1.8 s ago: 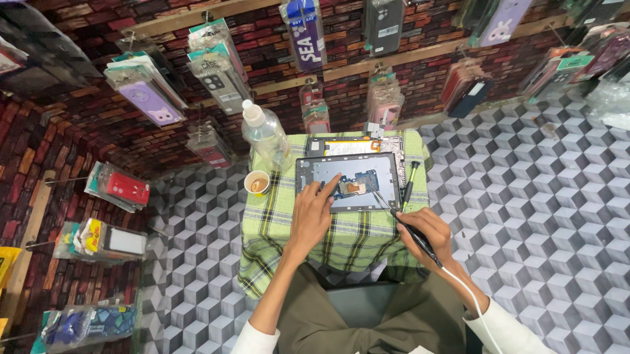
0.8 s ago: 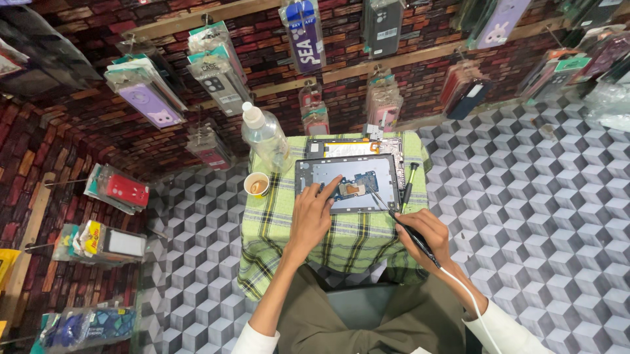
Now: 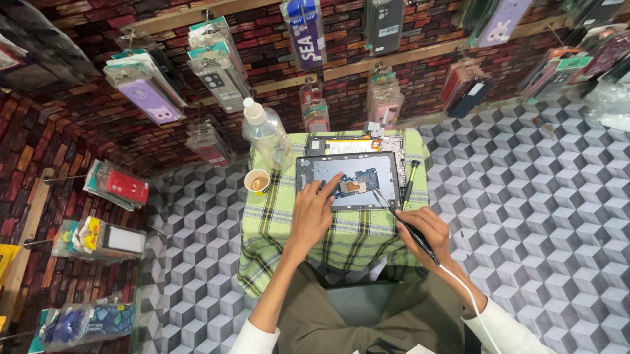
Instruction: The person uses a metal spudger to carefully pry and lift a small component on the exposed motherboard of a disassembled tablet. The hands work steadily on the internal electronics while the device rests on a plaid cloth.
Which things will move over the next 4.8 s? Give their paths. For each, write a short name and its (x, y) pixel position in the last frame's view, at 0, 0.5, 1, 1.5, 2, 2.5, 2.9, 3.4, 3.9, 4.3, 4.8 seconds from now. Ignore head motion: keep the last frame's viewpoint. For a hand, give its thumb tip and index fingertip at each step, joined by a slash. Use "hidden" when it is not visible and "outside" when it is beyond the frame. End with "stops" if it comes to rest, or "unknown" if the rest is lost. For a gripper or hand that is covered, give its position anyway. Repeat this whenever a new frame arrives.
right hand: (399, 223)/(400, 212) (399, 222)/(399, 212) (399, 222)/(401, 213) (399, 220)/(401, 212) (401, 218)/(403, 208) (403, 212)/(405, 200) (399, 215)/(402, 203) (400, 216)/(402, 205) (401, 218)/(403, 208) stops

